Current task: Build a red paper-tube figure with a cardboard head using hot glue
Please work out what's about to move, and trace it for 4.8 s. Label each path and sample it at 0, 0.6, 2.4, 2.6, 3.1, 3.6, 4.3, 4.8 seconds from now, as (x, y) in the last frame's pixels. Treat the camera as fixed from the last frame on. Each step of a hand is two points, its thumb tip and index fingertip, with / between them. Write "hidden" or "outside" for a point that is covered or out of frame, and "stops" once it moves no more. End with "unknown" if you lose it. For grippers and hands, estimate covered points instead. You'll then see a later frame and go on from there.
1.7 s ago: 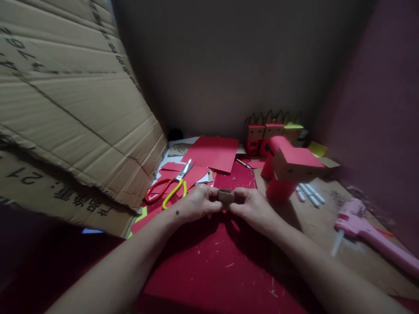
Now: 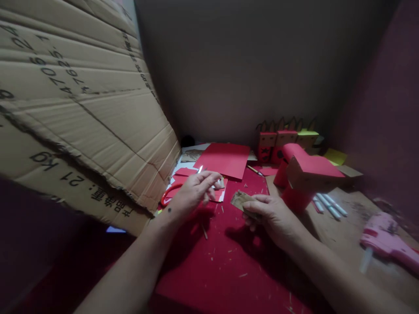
scissors with yellow and red handles: (172, 192) (188, 186) (224, 224) (222, 225) (223, 225) (223, 228) (192, 291) hidden
small brown cardboard piece: (241, 201) (243, 197) (249, 194) (249, 195) (249, 195) (247, 197) (232, 233) (206, 248)
left hand: (217, 176)/(221, 182) (187, 191)/(183, 188) (217, 236)/(224, 226) (208, 234)/(215, 224) (203, 240)/(214, 228) (214, 245)/(218, 238) (192, 298)/(193, 304) unknown
right hand: (242, 205)/(247, 212) (246, 199)/(248, 204) (252, 195)/(246, 190) (252, 196)/(246, 191) (251, 195)/(248, 191) (250, 197)/(247, 192) (225, 243)/(225, 241) (202, 263)/(206, 270)

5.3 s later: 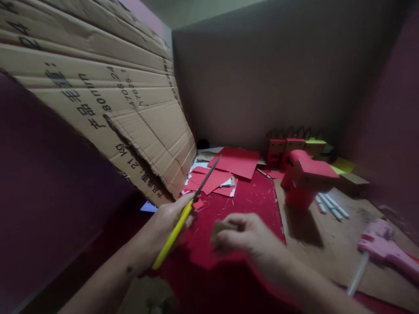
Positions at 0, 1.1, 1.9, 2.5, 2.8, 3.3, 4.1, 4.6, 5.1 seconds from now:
scissors with yellow and red handles: hidden (241, 195) (231, 188) (236, 188) (241, 194) (239, 190) (245, 198) (242, 195) (242, 191)
small brown cardboard piece: (221, 231) (252, 202) (253, 194) (249, 206) (251, 208) (250, 206) (253, 209) (254, 212) (252, 205)
right hand: (213, 245)/(215, 244) (248, 208)/(242, 203) (265, 201)/(255, 193) (255, 207)/(249, 200) (249, 217)/(250, 219) (252, 211)/(253, 221) (253, 214)/(253, 222) (255, 213)/(258, 216) (252, 206)/(259, 212)

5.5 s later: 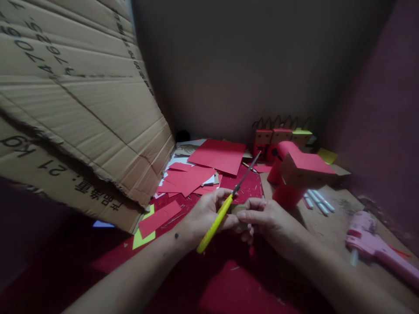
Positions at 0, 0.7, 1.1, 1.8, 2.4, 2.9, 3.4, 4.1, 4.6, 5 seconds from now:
scissors with yellow and red handles: (228, 201) (203, 188) (208, 207) (220, 248) (219, 244) (220, 244) (215, 242) (203, 220) (196, 205) (196, 195)
small brown cardboard piece: (240, 215) (244, 197) (263, 179) (260, 200) (258, 200) (257, 201) (250, 200) (246, 211) (261, 231) (256, 220)
left hand: (251, 224)/(241, 203) (225, 194)/(223, 190) unknown
right hand: (237, 215)/(244, 219) (248, 196)/(248, 196) (273, 177)/(273, 172) (267, 200)/(266, 189) (265, 200)/(265, 190) (264, 201)/(264, 194) (253, 198)/(254, 191) (250, 209)/(250, 200) (260, 227)/(256, 223) unknown

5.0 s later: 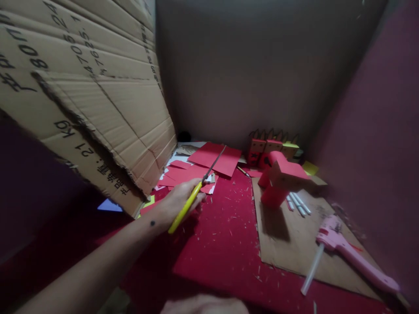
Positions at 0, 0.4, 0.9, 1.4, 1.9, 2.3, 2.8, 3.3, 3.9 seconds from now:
scissors with yellow and red handles: (199, 186) (210, 192) (211, 181) stops
small brown cardboard piece: (245, 210) (242, 199) (243, 196) (240, 197) (245, 189) (250, 191) (248, 194) (247, 196) (247, 197)
left hand: (206, 197)/(204, 199) (211, 195)/(210, 190) (245, 189)/(243, 197) (245, 192)/(239, 197) (241, 191)/(238, 191) (239, 191)/(235, 184) (237, 193)/(234, 184) (236, 195)/(236, 187) (238, 197)/(238, 189)

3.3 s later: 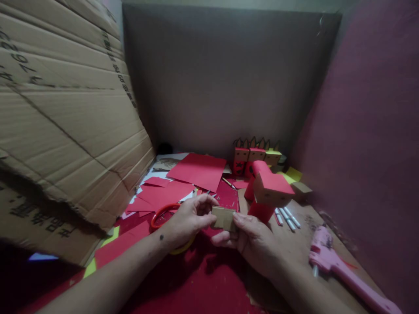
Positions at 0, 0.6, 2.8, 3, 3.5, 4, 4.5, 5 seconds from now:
scissors with yellow and red handles: (170, 216) (170, 216) (189, 217) (188, 215) (190, 221) (196, 259) (197, 260) (192, 264)
small brown cardboard piece: (218, 217) (218, 219) (210, 241) stops
left hand: (216, 218)/(217, 208) (218, 222)/(219, 210) (188, 225)/(185, 216) (183, 220)/(181, 212) (194, 229)/(200, 217) (189, 270)/(197, 238) (190, 268)/(199, 253) (185, 276)/(194, 269)
right hand: (232, 215)/(219, 215) (230, 216)/(221, 215) (233, 219)/(236, 218) (235, 214)/(238, 217) (233, 217)/(237, 218) (232, 223)/(233, 222) (229, 227)/(230, 224) (226, 226)/(228, 226)

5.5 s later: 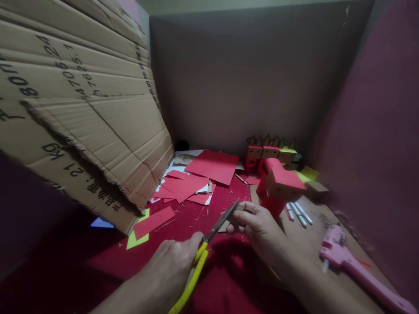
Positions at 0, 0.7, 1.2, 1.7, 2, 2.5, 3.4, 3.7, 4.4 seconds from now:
scissors with yellow and red handles: (203, 248) (202, 207) (205, 203) (191, 227) (198, 243) (202, 244) (197, 247) (192, 219) (210, 204)
small brown cardboard piece: (234, 216) (228, 217) (226, 221) (234, 211) (233, 211) (231, 214) (225, 220) (224, 221) (231, 229)
left hand: (192, 257)/(200, 255) (222, 216)/(215, 210) (226, 222)/(222, 203) (196, 221)/(202, 220) (200, 242)/(208, 244) (201, 249)/(211, 240) (191, 256)/(196, 256) (205, 225)/(202, 220) (230, 221)/(226, 197)
right hand: (231, 214)/(235, 217) (227, 221)/(216, 210) (228, 226)/(219, 221) (235, 213)/(243, 213) (236, 211)/(243, 211) (233, 215)/(240, 213) (228, 217)/(236, 217) (226, 227)/(232, 218) (232, 224)/(223, 227)

